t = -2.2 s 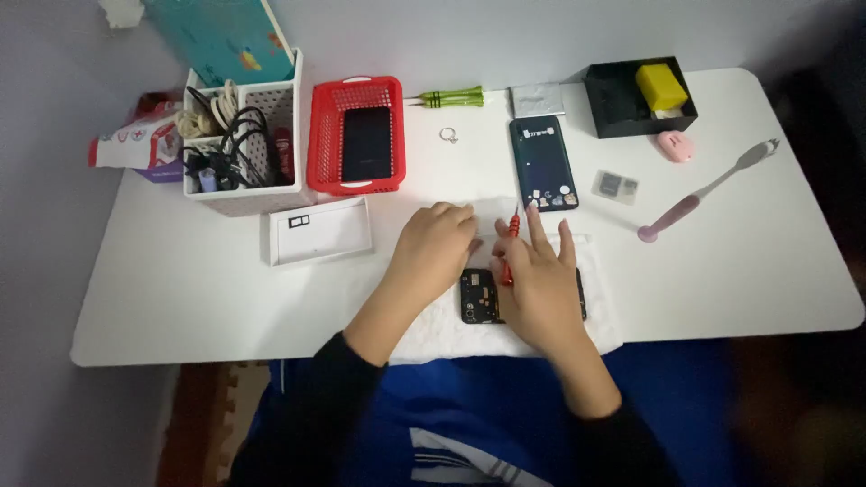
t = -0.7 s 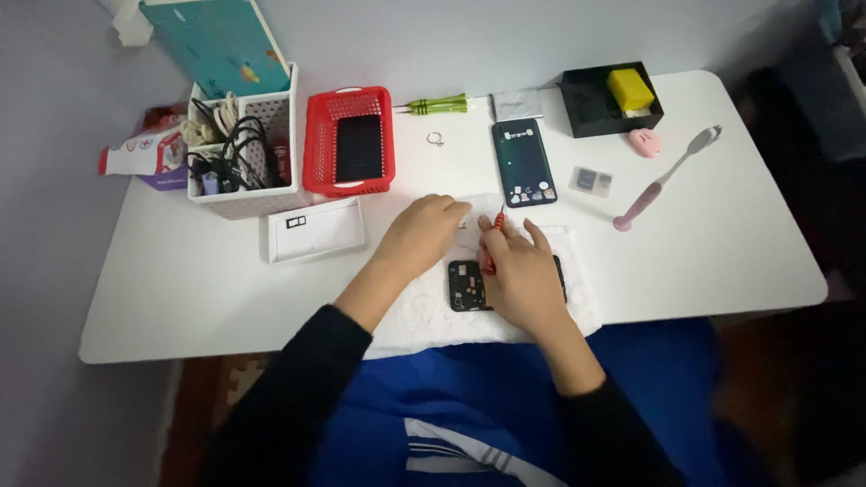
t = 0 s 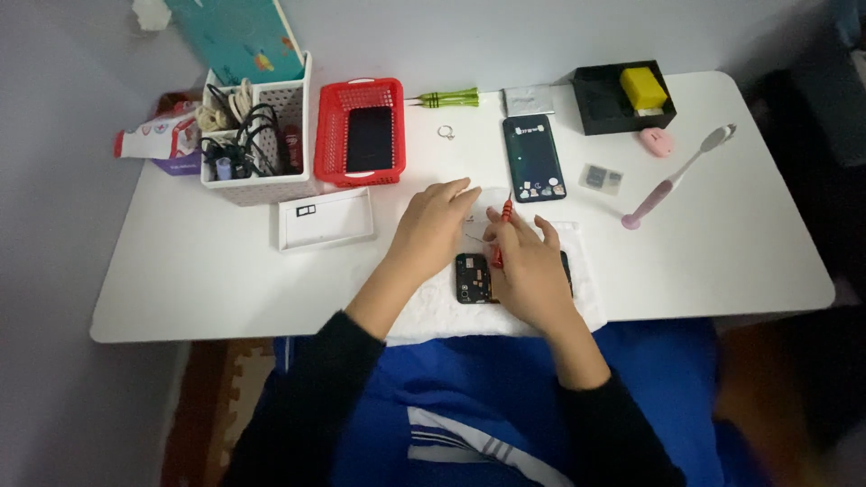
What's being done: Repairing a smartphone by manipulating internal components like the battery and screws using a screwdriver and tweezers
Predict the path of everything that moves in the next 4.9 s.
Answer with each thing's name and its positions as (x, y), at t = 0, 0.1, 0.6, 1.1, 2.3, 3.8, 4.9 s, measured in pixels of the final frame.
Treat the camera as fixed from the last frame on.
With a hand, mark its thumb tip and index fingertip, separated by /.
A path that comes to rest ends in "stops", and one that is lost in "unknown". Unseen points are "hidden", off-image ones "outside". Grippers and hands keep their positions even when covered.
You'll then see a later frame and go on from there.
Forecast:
red screwdriver: (503, 225) (504, 224) (512, 227) (511, 229) (512, 227) (511, 267) (506, 269)
left hand: (457, 214)/(477, 192) (458, 226)/(474, 200) (485, 301)/(476, 278) (479, 299)/(475, 282) (476, 297)/(474, 282) stops
right hand: (497, 264)/(486, 241) (499, 266)/(486, 242) (505, 246)/(496, 216) (510, 221)/(510, 222) (512, 218)/(515, 219) (509, 253)/(511, 261) (504, 254)/(507, 265)

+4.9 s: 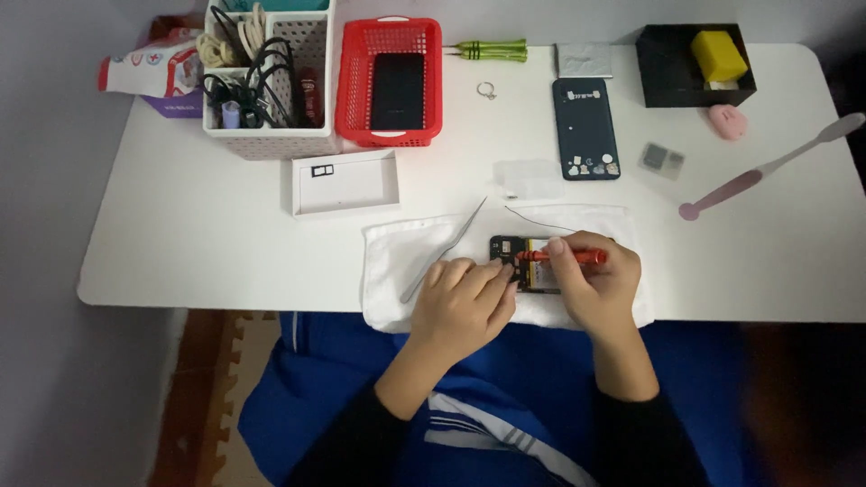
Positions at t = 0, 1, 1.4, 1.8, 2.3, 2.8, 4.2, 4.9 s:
red screwdriver: (552, 256) (562, 253) (556, 254) (549, 255) (549, 256) (549, 255) (522, 230) (496, 223)
left hand: (516, 283)/(513, 274) (515, 282)/(512, 271) (514, 282)/(512, 273) (513, 281)/(513, 272) (515, 282)/(513, 272) (513, 282)/(512, 273) (511, 243)/(509, 240) (505, 243)/(503, 238)
right hand: (551, 239)/(553, 251) (565, 235)/(560, 253) (556, 238)/(557, 249) (552, 241)/(556, 252) (552, 241)/(554, 253) (551, 241)/(550, 253) (507, 231)/(515, 226) (518, 237)/(513, 230)

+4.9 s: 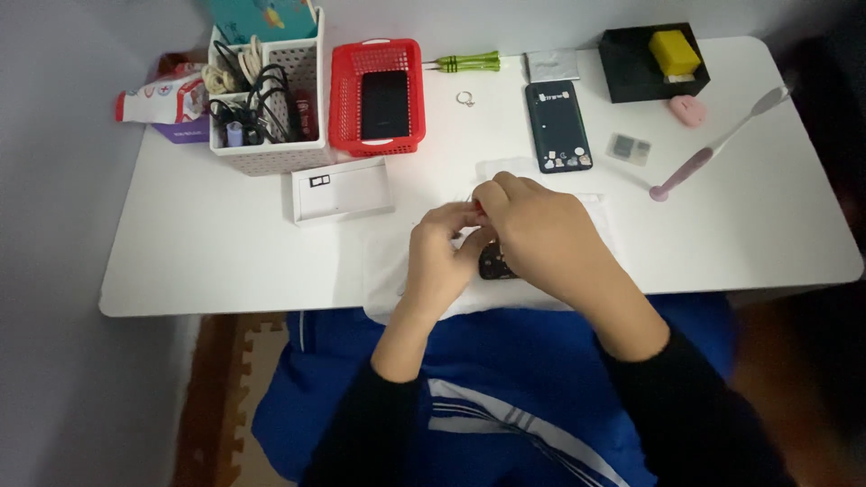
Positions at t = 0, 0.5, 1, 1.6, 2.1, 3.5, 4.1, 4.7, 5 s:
red screwdriver: (479, 210) (486, 204) (492, 199) (489, 212) (561, 198) (541, 183) (554, 185) stops
left hand: (489, 229)/(488, 225) (489, 232)/(495, 242) (496, 227)/(484, 225) (481, 244)/(486, 247) (498, 281)/(500, 268) (498, 285)/(500, 267) (496, 285)/(501, 269) (496, 286)/(501, 268) (388, 214)/(379, 207)
right hand: (499, 220)/(494, 215) (487, 219)/(480, 201) (487, 212)/(491, 199) (468, 222)/(485, 213) (575, 180)/(568, 192) (549, 166)/(545, 173) (565, 162)/(557, 178) stops

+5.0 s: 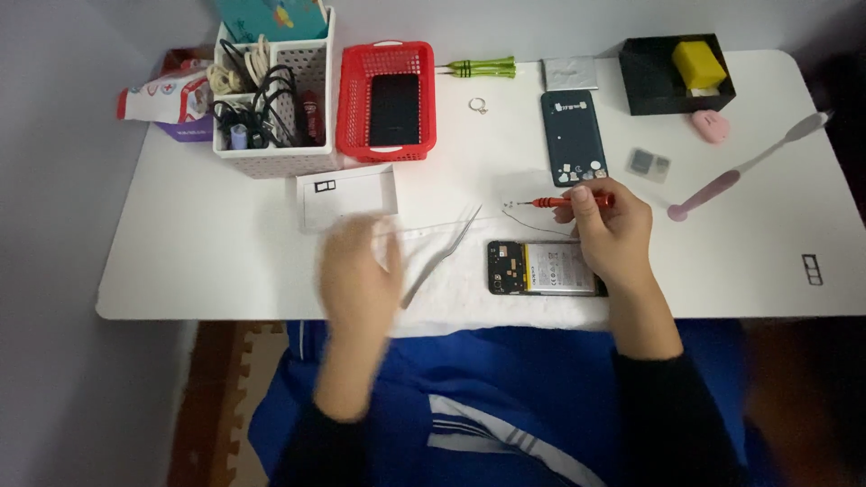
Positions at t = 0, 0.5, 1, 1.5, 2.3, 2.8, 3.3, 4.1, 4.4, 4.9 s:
short black SIM tray: (325, 185) hidden hidden hidden (355, 193) (370, 197) (494, 219) (715, 258) (715, 258) hidden
left hand: (391, 229)/(381, 221) (324, 181)/(308, 193) (316, 185)/(306, 193) (334, 184)/(326, 183) (362, 199)/(345, 190) (391, 192)/(384, 183) (759, 314)/(770, 322) (522, 252)/(521, 221) (510, 242)/(507, 207) (519, 243)/(518, 211)

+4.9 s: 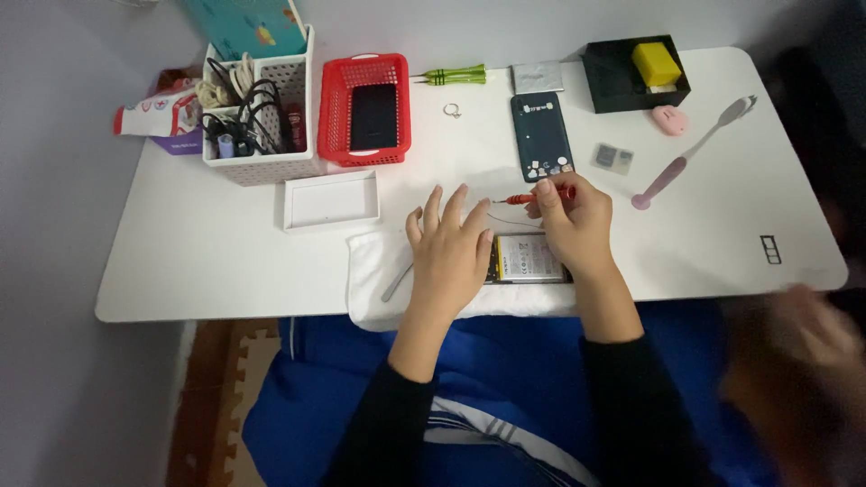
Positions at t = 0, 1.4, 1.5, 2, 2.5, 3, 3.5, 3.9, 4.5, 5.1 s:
red screwdriver: (530, 198) (529, 198) (529, 198) (540, 195) (556, 188) (552, 191) (555, 190) (531, 232) (517, 247) (512, 251)
left hand: (488, 232)/(486, 203) (490, 225)/(487, 200) (490, 224)/(487, 201) (487, 224)/(487, 200) (547, 339)/(545, 335) (550, 365)/(547, 367) (353, 202)/(351, 195) (484, 293)/(478, 277) (472, 292)/(476, 282) (470, 294)/(474, 284)
right hand: (542, 178)/(536, 191) (541, 179)/(535, 189) (542, 179)/(538, 190) (555, 173)/(545, 189) (586, 166)/(567, 180) (580, 168)/(566, 182) (582, 165)/(566, 180) (545, 212)/(533, 231) (532, 227)/(520, 243) (521, 233)/(512, 251)

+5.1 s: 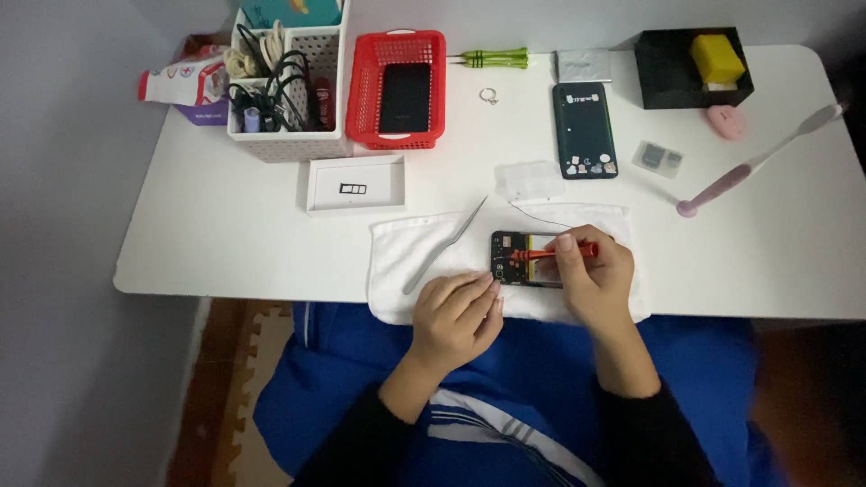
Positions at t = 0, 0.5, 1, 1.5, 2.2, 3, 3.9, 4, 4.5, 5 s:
left hand: (499, 296)/(504, 286) (498, 296)/(504, 279) (507, 289)/(502, 255) stops
right hand: (559, 235)/(545, 253) (554, 234)/(543, 250) (554, 235)/(543, 250) (575, 229)/(557, 246) (572, 229)/(555, 247) (557, 234)/(546, 252) (553, 236)/(544, 252) (561, 235)/(549, 250) (579, 233)/(564, 252) (574, 232)/(563, 250)

